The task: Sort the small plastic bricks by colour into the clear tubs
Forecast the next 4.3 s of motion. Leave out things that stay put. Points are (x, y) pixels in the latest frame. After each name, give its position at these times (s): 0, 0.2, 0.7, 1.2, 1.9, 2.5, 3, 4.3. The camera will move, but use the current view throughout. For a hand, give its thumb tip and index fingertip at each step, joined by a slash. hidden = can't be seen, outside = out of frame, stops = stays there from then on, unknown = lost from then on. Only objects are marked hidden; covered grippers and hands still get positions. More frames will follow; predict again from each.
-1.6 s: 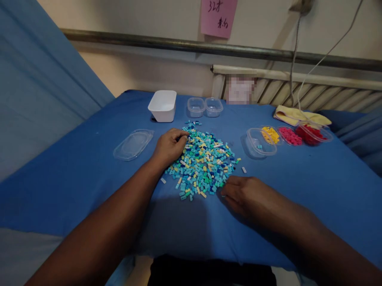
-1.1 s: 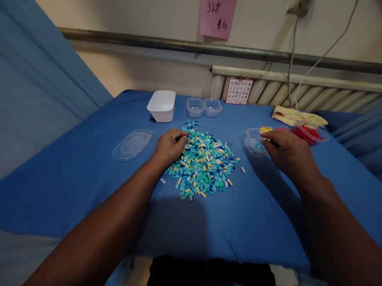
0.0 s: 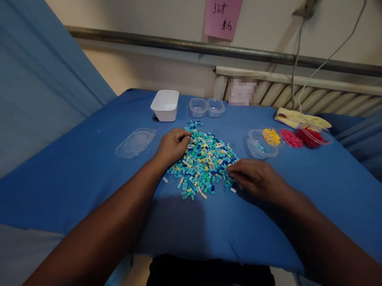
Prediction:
right hand: (233, 175)/(226, 175) (237, 171)/(229, 171) (236, 176)/(227, 176) (234, 184)/(223, 181) (228, 181)/(217, 183) (227, 182)/(224, 186) (230, 175)/(226, 181) (243, 163)/(230, 161)

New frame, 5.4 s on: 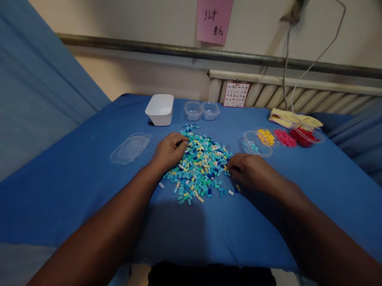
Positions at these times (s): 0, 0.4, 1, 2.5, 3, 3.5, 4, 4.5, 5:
right hand: (235, 170)/(231, 176) (238, 160)/(238, 158) (239, 158)/(232, 155) (231, 179)/(227, 183) (230, 177)/(226, 181) (254, 147)/(248, 143) (234, 180)/(233, 189) (220, 186)/(218, 192) (218, 183)/(219, 190)

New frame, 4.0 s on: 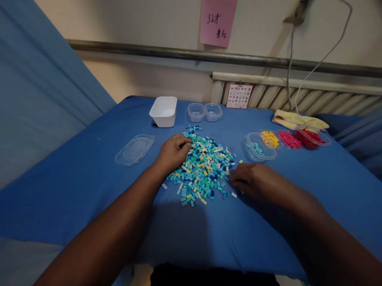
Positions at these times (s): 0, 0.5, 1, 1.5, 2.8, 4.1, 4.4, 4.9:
right hand: (237, 182)/(237, 191) (223, 188)/(221, 194) (221, 184)/(222, 192) (263, 145)/(258, 144) (232, 177)/(224, 180) (259, 147)/(257, 144) (248, 154)/(242, 153) (220, 184)/(218, 189)

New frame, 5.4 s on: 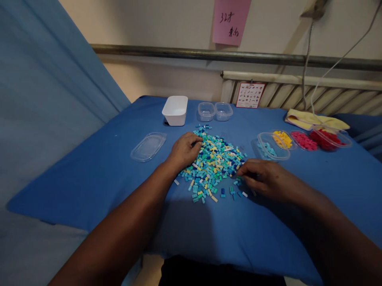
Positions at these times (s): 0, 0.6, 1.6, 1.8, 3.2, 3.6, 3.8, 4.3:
left hand: (200, 143)/(203, 142) (199, 143)/(203, 142) (200, 143)/(203, 142) (200, 143)/(203, 142) (214, 168)/(218, 152) (222, 181)/(222, 159) (226, 168)/(226, 150) (230, 190)/(229, 164)
right hand: (243, 178)/(236, 179) (241, 180)/(239, 186) (248, 182)/(246, 188) (246, 182)/(245, 189) (225, 187)/(214, 174) (233, 214)/(221, 182) (238, 208)/(226, 180) (244, 193)/(234, 168)

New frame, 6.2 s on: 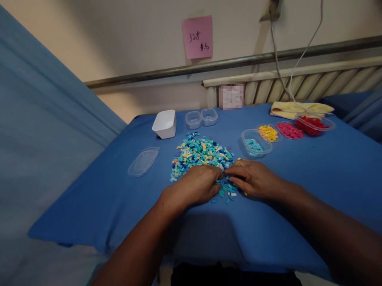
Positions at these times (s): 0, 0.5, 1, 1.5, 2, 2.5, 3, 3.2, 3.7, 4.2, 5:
small light blue brick: hidden hidden (217, 170) (226, 167) (226, 167) (254, 140) hidden hidden hidden hidden hidden
left hand: (217, 185)/(219, 184) (212, 184)/(215, 183) (217, 176)/(218, 173) (226, 174)/(226, 174) (228, 177)/(231, 176) (203, 167)/(204, 170) (195, 185)/(203, 186) (192, 188)/(201, 188) (193, 190)/(201, 188) (194, 191)/(202, 185) (198, 190)/(203, 186)
right hand: (231, 179)/(223, 175) (230, 178)/(228, 179) (228, 178)/(229, 177) (222, 166)/(222, 167) (224, 170)/(223, 167) (258, 140)/(253, 137) (213, 197)/(208, 199) (205, 200)/(204, 201) (208, 199)/(207, 200) (212, 196)/(212, 197) (218, 159)/(217, 160)

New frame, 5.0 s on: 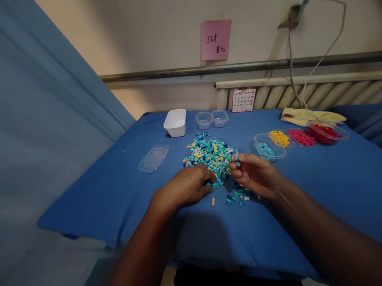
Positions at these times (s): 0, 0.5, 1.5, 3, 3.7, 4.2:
handful of light blue bricks: (236, 159) (234, 168) (233, 167) (234, 167) (238, 160) (233, 168)
left hand: (210, 189)/(215, 185) (205, 183)/(212, 183) (207, 184)/(212, 183) (214, 185)/(214, 190) (219, 179)/(220, 185) (221, 172)/(223, 170)
right hand: (236, 159)/(233, 160) (232, 155)/(226, 158) (235, 149)/(232, 155) (236, 149)/(234, 153) (242, 146)/(245, 149) (233, 152)/(232, 156)

